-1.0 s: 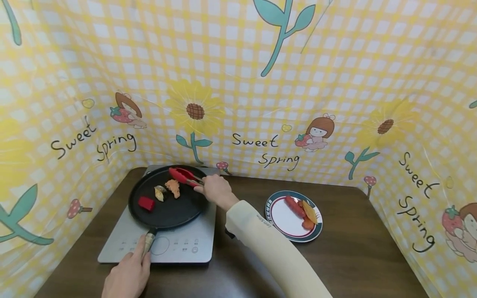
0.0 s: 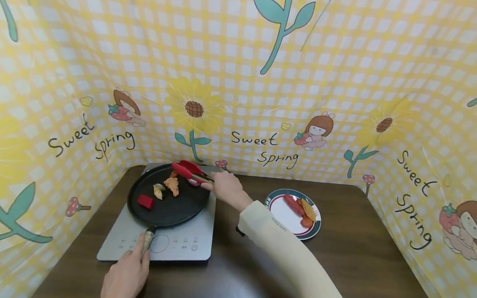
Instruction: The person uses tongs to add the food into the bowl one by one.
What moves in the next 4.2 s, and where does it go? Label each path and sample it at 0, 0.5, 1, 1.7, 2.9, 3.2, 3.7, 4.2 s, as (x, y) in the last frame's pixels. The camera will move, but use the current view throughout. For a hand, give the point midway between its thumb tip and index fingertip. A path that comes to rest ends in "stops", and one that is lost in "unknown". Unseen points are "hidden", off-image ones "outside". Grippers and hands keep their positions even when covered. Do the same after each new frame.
red silicone tongs: (194, 173) (215, 181) (246, 185) (284, 198) (304, 210) (302, 211) stops
right hand: (200, 184) (223, 194) (252, 200) (285, 206) (305, 220) (302, 221) (304, 221) (304, 227)

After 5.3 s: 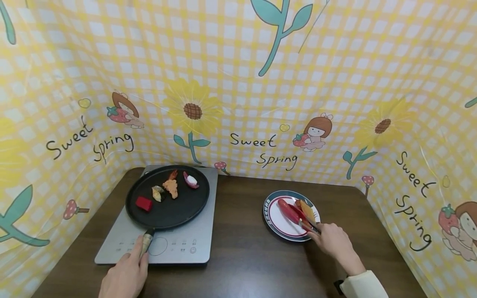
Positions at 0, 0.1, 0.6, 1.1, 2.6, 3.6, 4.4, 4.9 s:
red silicone tongs: (300, 218) (299, 218) (297, 219) (295, 219) (284, 213) (258, 204) (244, 196) (233, 191)
red sausage: (288, 209) (287, 208) (285, 207) (282, 206) (270, 196) (242, 186) (228, 179) (218, 175)
right hand: (303, 233) (304, 234) (300, 233) (299, 236) (288, 234) (263, 224) (249, 214) (237, 209)

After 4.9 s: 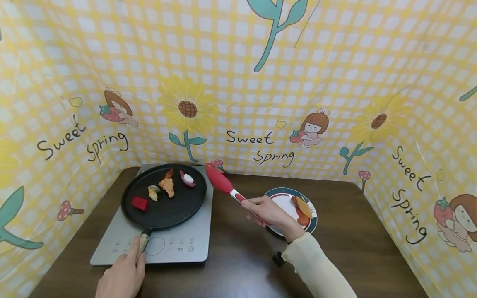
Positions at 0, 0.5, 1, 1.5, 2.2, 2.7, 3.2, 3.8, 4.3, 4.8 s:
red silicone tongs: (230, 190) (218, 188) (208, 188) (203, 190) (200, 192) (196, 195) (196, 195) (194, 195) (191, 192) (190, 191)
red sausage: (215, 174) (203, 174) (195, 176) (189, 179) (186, 183) (184, 188) (184, 187) (183, 188) (181, 186) (180, 184)
right hand: (234, 208) (222, 203) (214, 203) (210, 206) (208, 210) (205, 212) (205, 211) (203, 210) (200, 207) (197, 207)

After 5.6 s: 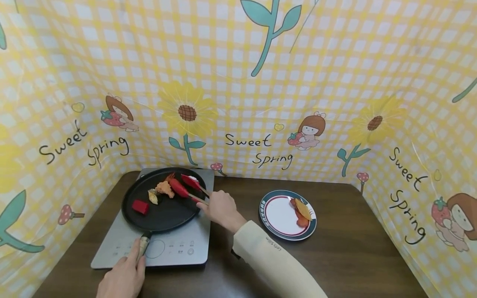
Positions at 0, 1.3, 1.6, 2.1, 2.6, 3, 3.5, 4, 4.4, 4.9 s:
red silicone tongs: (191, 190) (250, 199) (267, 202) (291, 206) (304, 210) (309, 214) (312, 217) (312, 215) (312, 213) (315, 216)
right hand: (198, 205) (254, 212) (270, 214) (291, 218) (304, 224) (309, 225) (314, 232) stops

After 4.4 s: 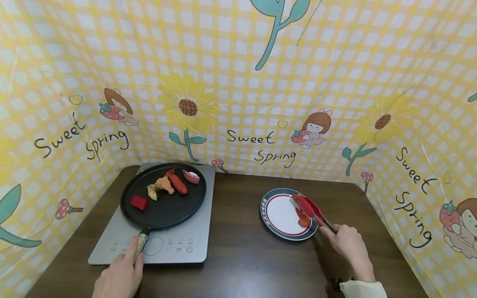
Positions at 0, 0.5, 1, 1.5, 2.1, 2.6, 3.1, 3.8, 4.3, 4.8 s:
red silicone tongs: (315, 214) (318, 216) (318, 215) (316, 213) (306, 213) (302, 211) (299, 211) (291, 207) (278, 200) (258, 195)
yellow-orange food slice: (303, 204) (307, 207) (306, 205) (304, 203) (294, 202) (289, 200) (286, 200) (278, 196) (263, 188) (243, 186)
right hand: (316, 232) (316, 232) (318, 231) (315, 228) (305, 229) (300, 226) (300, 229) (291, 220) (278, 213) (264, 215)

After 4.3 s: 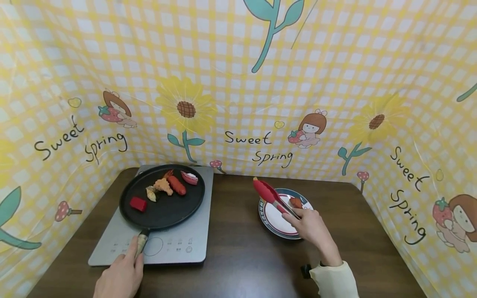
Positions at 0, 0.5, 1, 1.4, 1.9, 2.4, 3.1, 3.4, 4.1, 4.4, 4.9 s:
red silicone tongs: (276, 199) (255, 194) (234, 197) (219, 199) (200, 204) (190, 207) (180, 208) (178, 208) (176, 208) (175, 207) (171, 204)
yellow-orange food slice: (261, 188) (241, 186) (219, 191) (204, 193) (185, 201) (176, 206) (167, 208) (165, 208) (164, 207) (162, 206) (159, 202)
right hand: (276, 212) (262, 214) (239, 214) (228, 215) (209, 217) (201, 220) (193, 220) (192, 220) (187, 218) (186, 217) (183, 215)

